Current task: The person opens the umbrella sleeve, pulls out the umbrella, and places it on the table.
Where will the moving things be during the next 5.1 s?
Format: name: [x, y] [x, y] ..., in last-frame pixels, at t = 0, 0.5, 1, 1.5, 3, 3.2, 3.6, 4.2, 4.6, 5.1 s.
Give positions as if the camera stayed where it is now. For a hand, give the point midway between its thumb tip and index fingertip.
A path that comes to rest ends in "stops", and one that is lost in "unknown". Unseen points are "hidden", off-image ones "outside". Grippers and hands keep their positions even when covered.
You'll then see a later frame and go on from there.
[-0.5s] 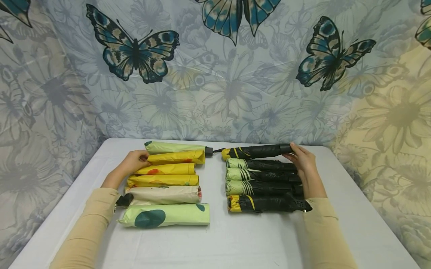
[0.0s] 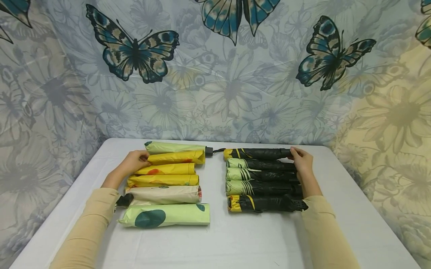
left hand: [156, 163] [156, 163] [156, 163] [156, 161] [154, 144] [155, 145] [157, 148] stops
right hand: [299, 147] [295, 150] [295, 152] [296, 151] [246, 139] [238, 140] [225, 142] [216, 150] [215, 153] [216, 149]

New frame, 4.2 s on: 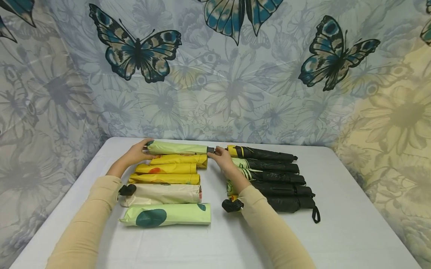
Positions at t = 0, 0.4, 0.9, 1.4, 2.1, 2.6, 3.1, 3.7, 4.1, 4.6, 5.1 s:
black umbrella with yellow tip: [210, 151] [210, 152] [209, 149] [209, 151] [210, 150] [212, 149] [216, 146] [221, 144] [227, 142] [242, 139] [257, 140]
right hand: [218, 150] [216, 153] [217, 149] [215, 149] [218, 147] [224, 144] [240, 139] [255, 135] [266, 132] [283, 131] [299, 134]

